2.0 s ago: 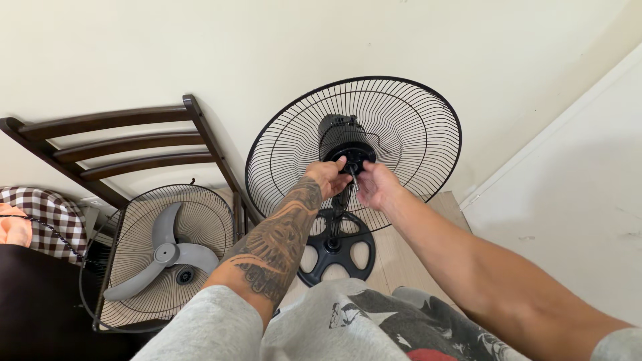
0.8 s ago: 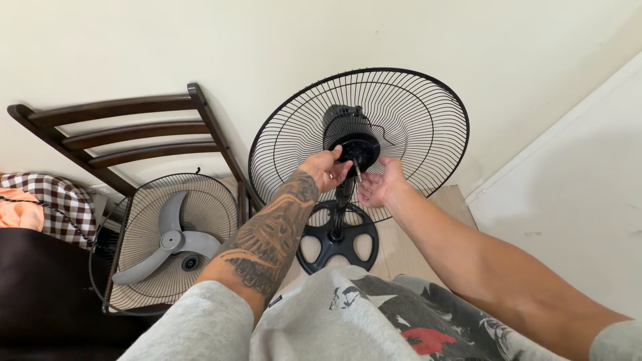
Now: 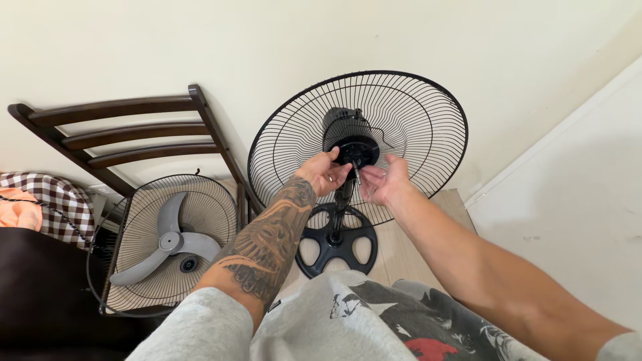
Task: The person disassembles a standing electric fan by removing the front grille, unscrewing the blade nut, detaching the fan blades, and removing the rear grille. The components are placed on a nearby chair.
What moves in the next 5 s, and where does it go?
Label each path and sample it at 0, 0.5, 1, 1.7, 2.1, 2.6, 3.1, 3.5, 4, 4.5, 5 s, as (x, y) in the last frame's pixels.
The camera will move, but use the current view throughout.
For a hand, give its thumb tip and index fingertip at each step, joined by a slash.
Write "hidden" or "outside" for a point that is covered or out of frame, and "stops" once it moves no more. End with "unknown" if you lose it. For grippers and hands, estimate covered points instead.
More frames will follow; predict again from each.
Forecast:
black plastic notched locking nut: (355, 158) (356, 159) (355, 160) (355, 160) (354, 160) (357, 160) (357, 164) (353, 170) (356, 186) (236, 239) (194, 248)
left hand: (336, 147)/(342, 160) (335, 147)/(342, 159) (333, 147)/(342, 161) (335, 148)/(344, 163) (334, 148)/(342, 162) (345, 153)/(347, 164) (347, 159)/(348, 167) (345, 164)/(351, 172) (342, 182)/(345, 190) (235, 233)/(240, 237) (183, 236)/(208, 251)
right hand: (389, 156)/(365, 169) (391, 156)/(370, 165) (391, 160)/(370, 166) (396, 161)/(371, 170) (400, 160)/(380, 167) (382, 154)/(364, 170) (392, 160)/(377, 170) (366, 162)/(364, 168) (372, 175)/(369, 184) (259, 227)/(260, 226) (217, 245)/(222, 244)

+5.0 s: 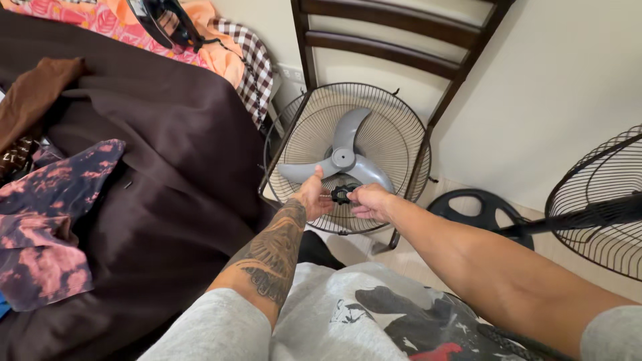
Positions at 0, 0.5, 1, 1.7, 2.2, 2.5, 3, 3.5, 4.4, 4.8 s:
black wire rear fan grille: (607, 206) (607, 206) (607, 206) (623, 194) outside outside outside outside outside outside
black plastic notched locking nut: (341, 195) (342, 201) (344, 209) stops
left hand: (319, 169)/(329, 194) (403, 160)/(411, 177) (514, 123)/(503, 102) (472, 153)/(464, 151) (512, 143)/(498, 145) (492, 174)/(485, 178) (478, 189)/(485, 193) (486, 206)/(504, 196) (615, 266)/(624, 172) (398, 177)/(507, 150)
right hand: (348, 195)/(350, 195) (476, 198)/(461, 197) outside outside outside outside outside outside outside outside

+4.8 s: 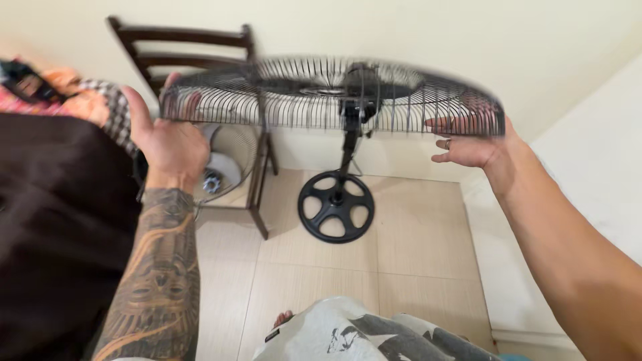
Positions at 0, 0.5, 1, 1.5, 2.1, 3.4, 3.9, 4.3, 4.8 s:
black wire rear fan grille: (333, 97) (194, 119) (206, 146) stops
left hand: (132, 96)/(186, 79) (82, 144)/(120, 165) (139, 146)/(167, 161) (202, 197)/(202, 199) (278, 83)/(319, 91) (265, 82)/(308, 82) (277, 82)/(315, 88) (276, 131)/(279, 135) (179, 155)/(168, 161)
right hand: (472, 97)/(437, 115) (301, 85)/(304, 104) (277, 136)/(279, 145) (327, 187)/(325, 189) (445, 104)/(409, 110) (451, 103)/(414, 104) (442, 104)/(410, 108) (330, 113)/(333, 120) (280, 150)/(292, 149)

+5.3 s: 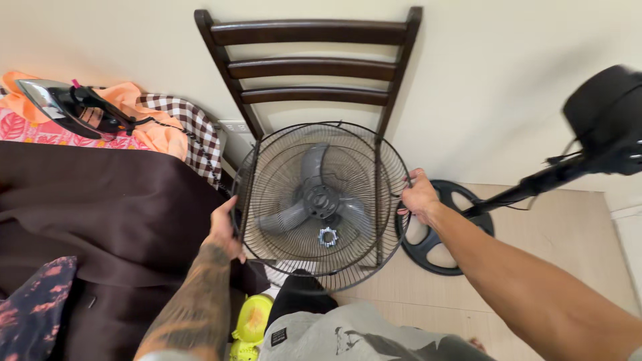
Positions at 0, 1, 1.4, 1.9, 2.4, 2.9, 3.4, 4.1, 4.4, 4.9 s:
black wire rear fan grille: (321, 205) outside outside outside outside outside outside (624, 146) outside (603, 137)
left hand: (234, 198)/(247, 215) (433, 176)/(438, 200) (447, 155)/(454, 167) (422, 143)/(433, 158) (419, 149)/(418, 164) (444, 130)/(423, 141) (456, 118)/(436, 137) (445, 138)/(410, 158) (512, 154)/(518, 167) (508, 135)/(516, 161)
right hand: (400, 194)/(402, 180) outside outside outside outside outside outside outside outside (635, 135)/(577, 162)

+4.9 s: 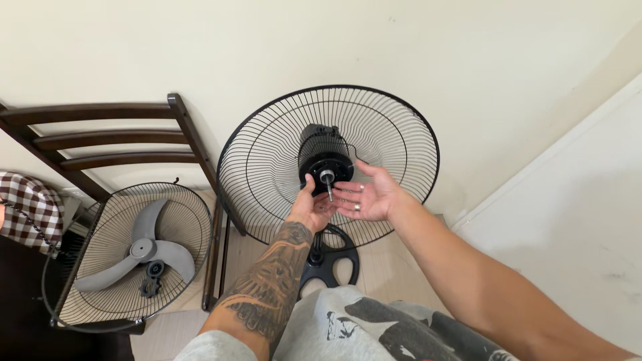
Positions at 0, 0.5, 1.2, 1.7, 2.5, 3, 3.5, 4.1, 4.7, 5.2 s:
black wire rear fan grille: (328, 168) (332, 163) (336, 161) (326, 159) (327, 160) (328, 161) (325, 160) (339, 157) (363, 152) (367, 151)
black plastic notched locking nut: (149, 288) (149, 288) (149, 288) (149, 288) (149, 288) (149, 288) (149, 288) (149, 288) (149, 288) (164, 270)
left hand: (308, 175)/(330, 194) (309, 172)/(320, 190) (309, 173)/(319, 193) (306, 173)/(316, 192) (305, 169)/(319, 197) (305, 168)/(319, 192) (304, 169)/(319, 194) (311, 170)/(327, 184) (214, 238)/(221, 242) (192, 285)/(190, 278)
right hand: (359, 164)/(341, 188) (365, 166)/(371, 182) (405, 106)/(382, 128) (381, 73)/(359, 76) (398, 87)/(378, 83) (405, 86)/(381, 84) (413, 82)/(378, 105) (352, 149)/(333, 166) (373, 176)/(351, 181) (377, 177)/(353, 180)

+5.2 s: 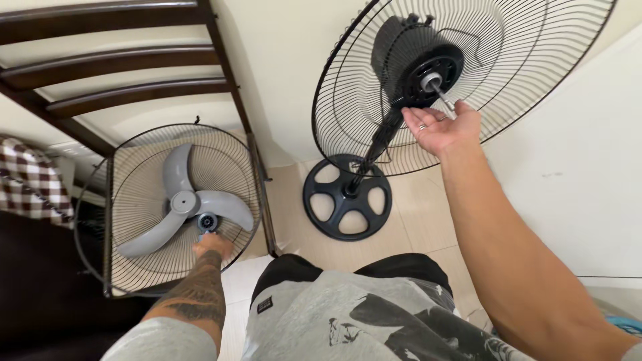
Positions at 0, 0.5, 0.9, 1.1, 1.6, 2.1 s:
black wire rear fan grille: (446, 70) (445, 69) (437, 72) (432, 73) (429, 79) (422, 86)
black plastic notched locking nut: (206, 236) (247, 226) (311, 210) (515, 170) (600, 126) (526, 96)
left hand: (225, 245)/(218, 237) (216, 247)/(211, 232) (297, 206)/(286, 194) (382, 153)/(377, 149) (428, 103)/(430, 124) (412, 89)/(398, 107)
right hand: (459, 104)/(420, 111) (462, 100)/(421, 109) (457, 105)/(415, 113) (463, 101)/(417, 114) (467, 83)/(413, 108) (441, 86)/(431, 103)

